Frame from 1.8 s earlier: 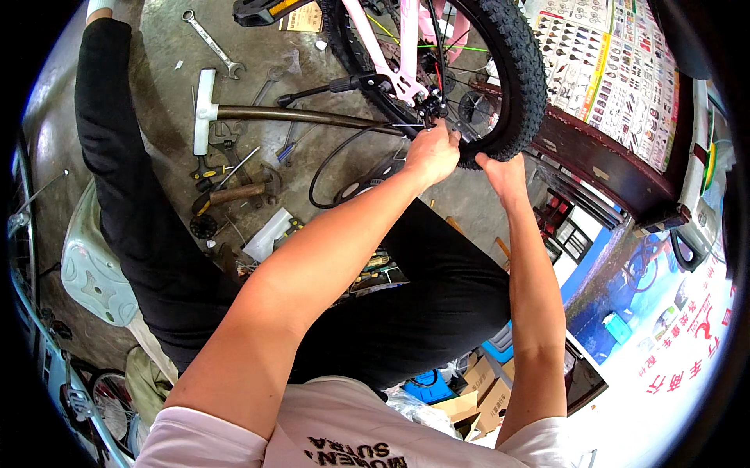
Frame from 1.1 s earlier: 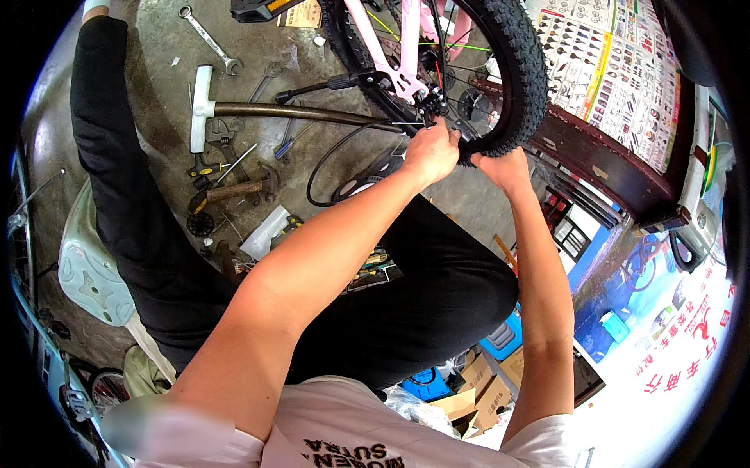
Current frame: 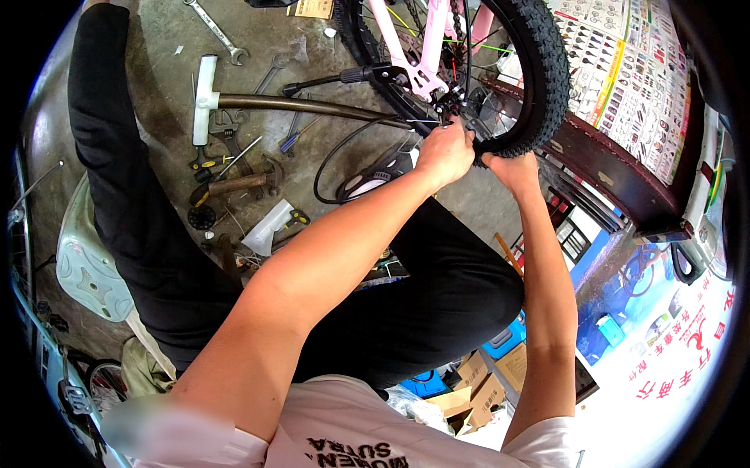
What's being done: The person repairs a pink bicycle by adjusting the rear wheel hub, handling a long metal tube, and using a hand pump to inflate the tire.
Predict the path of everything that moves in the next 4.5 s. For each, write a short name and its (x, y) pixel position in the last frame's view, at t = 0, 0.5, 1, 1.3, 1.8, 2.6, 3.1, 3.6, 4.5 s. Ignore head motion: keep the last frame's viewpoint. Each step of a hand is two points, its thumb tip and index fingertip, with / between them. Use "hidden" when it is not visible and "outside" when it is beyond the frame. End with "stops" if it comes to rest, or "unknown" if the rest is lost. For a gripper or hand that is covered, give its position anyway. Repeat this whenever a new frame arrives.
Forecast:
pink bicycle: (441, 41) (441, 42) (439, 38) (435, 34) (432, 41) (422, 25) (512, 97) (634, 175) hidden
left hand: (470, 135)/(452, 128) (470, 134)/(451, 125) (470, 135)/(451, 128) (470, 135)/(450, 127) (457, 132)/(441, 122) (318, 214)/(318, 197) unknown
right hand: (484, 155)/(496, 144) (486, 156)/(498, 142) (486, 156)/(498, 144) (487, 161)/(496, 146) (496, 167)/(521, 129) (488, 138)/(509, 109) (479, 159)/(516, 119) (475, 177)/(512, 135) (431, 192)/(460, 170)

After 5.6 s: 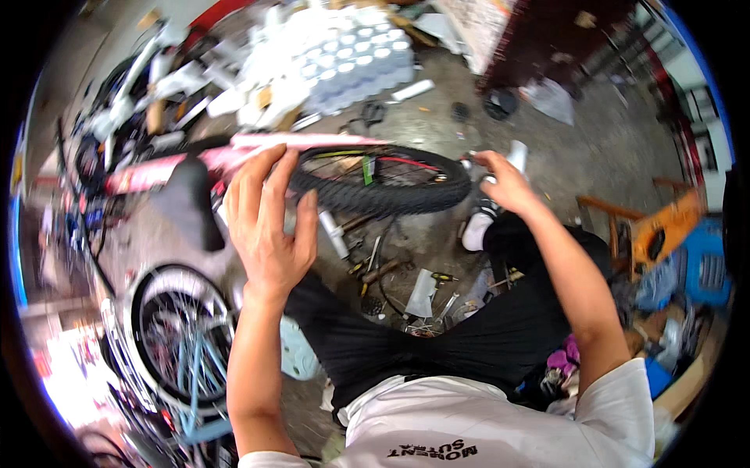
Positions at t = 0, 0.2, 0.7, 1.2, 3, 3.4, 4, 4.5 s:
pink bicycle: (264, 164) (301, 136) (292, 155) (306, 155) (276, 169) (285, 176) stops
left hand: (301, 193)/(289, 153) (377, 185)/(382, 148) (400, 202)/(415, 177) (431, 191)/(430, 189) (427, 263)/(428, 251) (447, 199)/(447, 201) (445, 199)/(448, 200) (431, 200)/(430, 200)
right hand: (484, 184)/(477, 158) (483, 182)/(486, 182) (462, 186)/(462, 200) (465, 185)/(464, 193) (471, 186)/(462, 189) stops

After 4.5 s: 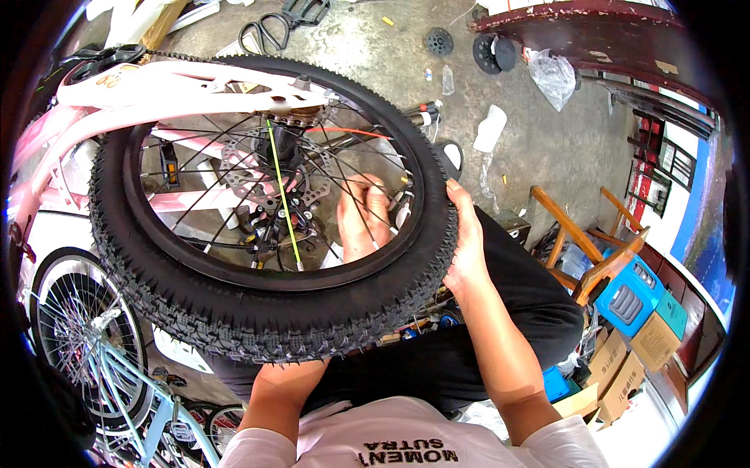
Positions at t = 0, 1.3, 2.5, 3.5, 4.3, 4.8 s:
pink bicycle: (135, 140) (138, 129) (133, 131) (115, 154) (91, 168) (102, 142)
left hand: (376, 183)/(375, 182) (371, 150)/(365, 156) (350, 149)/(384, 140) (349, 160)/(387, 157) (370, 157)/(398, 158) (84, 353)/(65, 304)
right hand: (455, 185)/(433, 182) (448, 180)/(428, 177) (411, 107)/(403, 119) (286, 103)/(281, 64) (260, 94)/(227, 55) (410, 123)/(407, 96)

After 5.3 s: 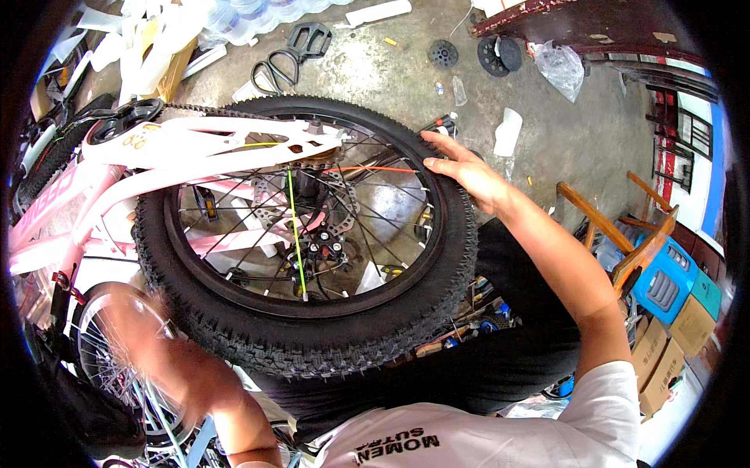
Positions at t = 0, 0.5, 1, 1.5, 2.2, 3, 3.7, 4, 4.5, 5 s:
pink bicycle: (158, 181) (121, 257) stops
floor pump with white handle and black hose: (366, 167) (366, 167) (355, 179) (356, 173) (380, 274) (431, 329) (486, 313) (523, 296) (528, 310) (517, 324)
left hand: (181, 435)/(105, 307) (223, 430)/(132, 316) (301, 247)/(291, 226) (307, 224)/(294, 214) (359, 281)/(356, 264) (443, 289)/(457, 302) (325, 286)/(334, 288) (289, 318)/(297, 307) (311, 426)/(320, 405) outside/(235, 465)
right hand: (428, 159)/(423, 139) (464, 205)/(452, 161) (485, 358)/(502, 306) (456, 347)/(462, 332) (403, 382)/(404, 369) (512, 368)/(518, 342) (492, 364)/(497, 369) (568, 337)/(568, 350) (599, 303)/(609, 316) (577, 312)/(578, 326)

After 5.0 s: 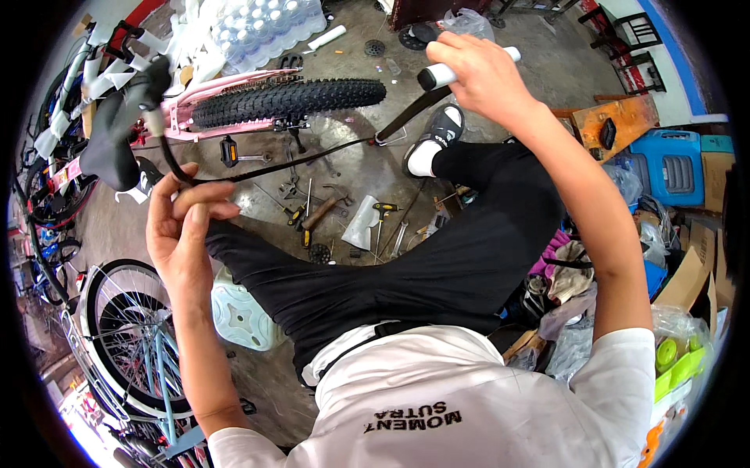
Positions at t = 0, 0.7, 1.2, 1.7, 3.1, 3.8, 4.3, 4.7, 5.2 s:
pink bicycle: (182, 117) (182, 117) (182, 117) (182, 117) (216, 97) (211, 101) (210, 97) (214, 92) (214, 88)
floor pump with white handle and black hose: (422, 104) (412, 95) (396, 110) (429, 109) (447, 133) (449, 142) (451, 144) (449, 141) (452, 148)
left hand: (200, 201)/(189, 164) (182, 177)/(187, 181) (240, 153)/(224, 154) (354, 128)/(357, 130) (348, 122)/(316, 123) (349, 120)/(312, 119) (348, 126)/(313, 121) (356, 124)/(320, 113) (352, 127)/(323, 125)
right hand: (452, 68)/(441, 60) (443, 56)/(429, 42) (428, 64)/(419, 34) (399, 34)/(394, 42) (405, 115)/(376, 91) (375, 99)/(367, 109) (375, 102)/(367, 111) (375, 99)/(367, 104) (374, 101)/(366, 105)

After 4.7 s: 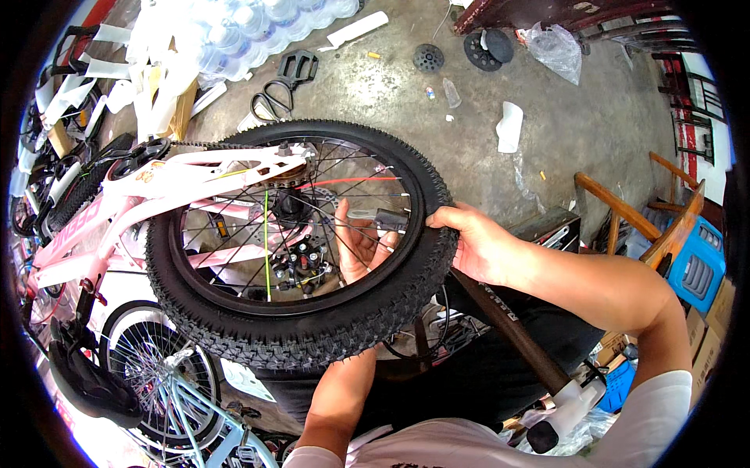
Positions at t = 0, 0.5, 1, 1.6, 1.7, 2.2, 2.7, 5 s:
pink bicycle: (164, 205) (162, 208) (155, 208) (156, 208) (156, 210) (134, 250) (122, 263) (144, 219)
floor pump with white handle and black hose: (512, 328) (512, 327) (513, 323) (511, 320) (509, 323) (515, 347) (597, 410) (499, 355)
left hand: (393, 233)/(339, 201) (386, 233)/(342, 208) (391, 232)/(355, 215) (393, 235)/(372, 223) (400, 238)/(365, 218) (405, 366)/(404, 330) (377, 325)/(348, 299) (382, 338)/(366, 289)
right hand: (430, 220)/(415, 213) (429, 221)/(413, 212) (430, 220)/(418, 211) (432, 214)/(419, 216) (435, 213)/(422, 220) (665, 218)/(596, 157) (649, 424)/(672, 409) (519, 404)/(544, 399)

